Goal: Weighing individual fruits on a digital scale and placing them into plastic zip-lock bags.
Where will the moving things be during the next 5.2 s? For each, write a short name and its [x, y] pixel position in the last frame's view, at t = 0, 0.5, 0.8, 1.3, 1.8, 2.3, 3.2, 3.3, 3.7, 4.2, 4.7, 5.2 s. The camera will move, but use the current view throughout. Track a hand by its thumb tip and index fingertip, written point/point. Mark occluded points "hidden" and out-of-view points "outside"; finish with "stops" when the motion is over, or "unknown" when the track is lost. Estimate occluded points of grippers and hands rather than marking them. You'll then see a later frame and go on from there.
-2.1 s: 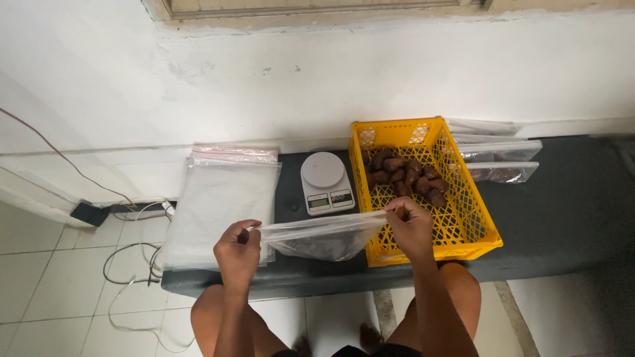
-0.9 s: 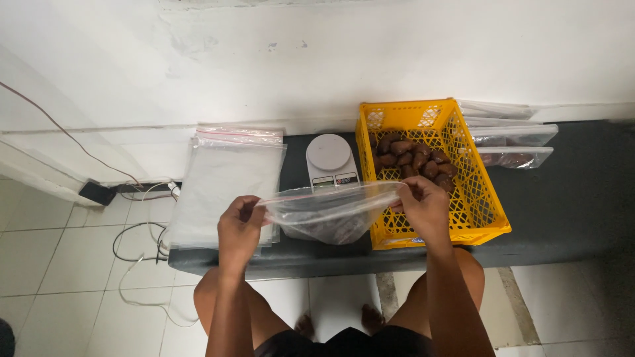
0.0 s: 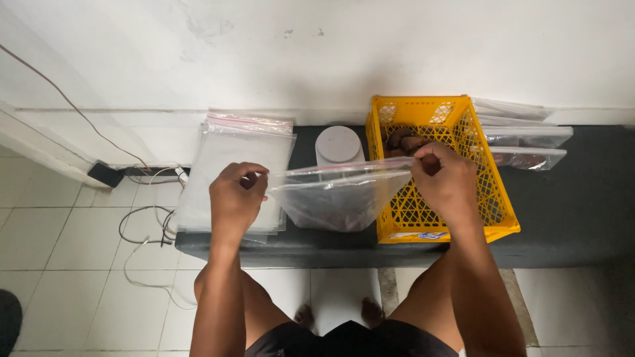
clear zip-lock bag with brown fruits: [337, 194] [335, 195] [336, 198] [336, 199] [326, 214] [289, 171] [272, 183] [275, 181] [273, 191] [280, 195] [277, 191] [277, 188]
left hand: [262, 179]/[267, 175] [251, 177]/[254, 172] [251, 191]/[264, 182] [257, 189]/[257, 191] [221, 207]/[227, 209] [191, 137]/[203, 138] [263, 207]/[259, 197] [270, 179]/[260, 161] [270, 186]/[260, 171] [252, 176]/[239, 173] [252, 178]/[235, 173] [266, 199]/[248, 189]
right hand: [419, 162]/[417, 156] [415, 161]/[407, 163] [411, 172]/[412, 169] [417, 168]/[413, 168] [448, 165]/[437, 171] [372, 105]/[364, 112] [293, 192]/[295, 167] [273, 177]/[278, 151] [269, 187]/[273, 166] [292, 165]/[298, 155] [273, 175]/[289, 155] [277, 192]/[285, 175]

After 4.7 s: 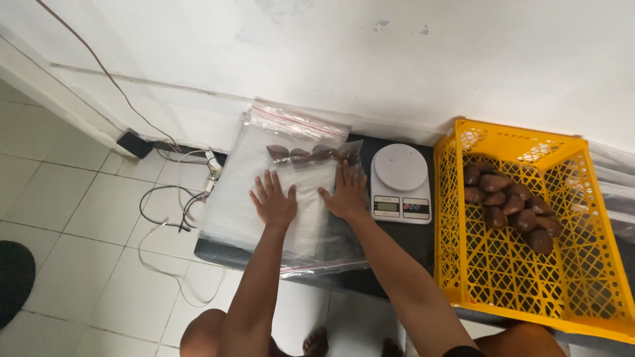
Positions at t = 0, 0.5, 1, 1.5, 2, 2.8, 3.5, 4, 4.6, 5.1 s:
left hand: [293, 185]/[274, 175] [305, 215]/[285, 198] [301, 246]/[285, 226] [346, 272]/[349, 266] [299, 263]/[301, 262] [306, 266]/[311, 260] [268, 254]/[271, 249] [296, 255]/[302, 248] [288, 257]/[294, 248] [290, 242]/[290, 242]
right hand: [318, 189]/[339, 166] [319, 209]/[331, 189] [355, 270]/[361, 241] [367, 274]/[368, 271] [367, 257]/[368, 259] [351, 265]/[348, 260] [362, 249]/[356, 251] [369, 249]/[361, 246] [370, 253]/[362, 247] [369, 237]/[365, 237]

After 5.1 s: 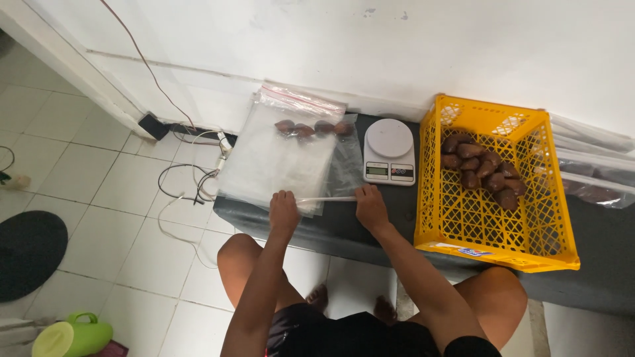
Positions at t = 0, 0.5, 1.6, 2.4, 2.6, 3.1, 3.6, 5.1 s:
left hand: [292, 202]/[292, 202] [298, 208]/[298, 202] [295, 195]/[295, 193] [298, 193]/[298, 190] stops

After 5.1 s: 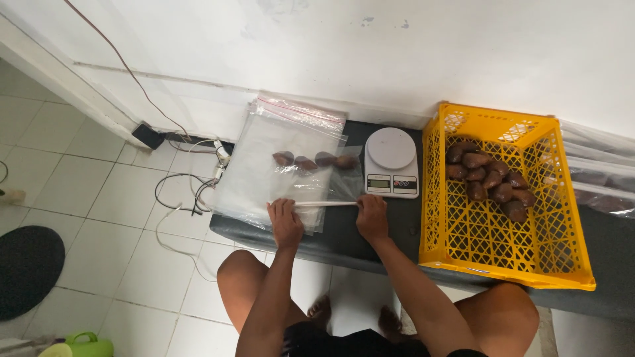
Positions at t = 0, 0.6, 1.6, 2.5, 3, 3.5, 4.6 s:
clear zip-lock bag with brown fruits: [316, 177] [316, 178] [315, 178] [317, 185] [318, 186] [319, 189] [321, 182]
left hand: [292, 211]/[294, 203] [290, 210]/[292, 205] [291, 210]/[292, 204] [293, 210]/[295, 205] [293, 208]/[293, 203] [294, 208]/[295, 204] [303, 193]/[308, 192]
right hand: [360, 203]/[357, 202] [360, 201]/[360, 200] [359, 204]/[353, 202] [360, 203]/[356, 204] [356, 205]/[351, 202] [353, 205]/[355, 206] [333, 194]/[329, 190]

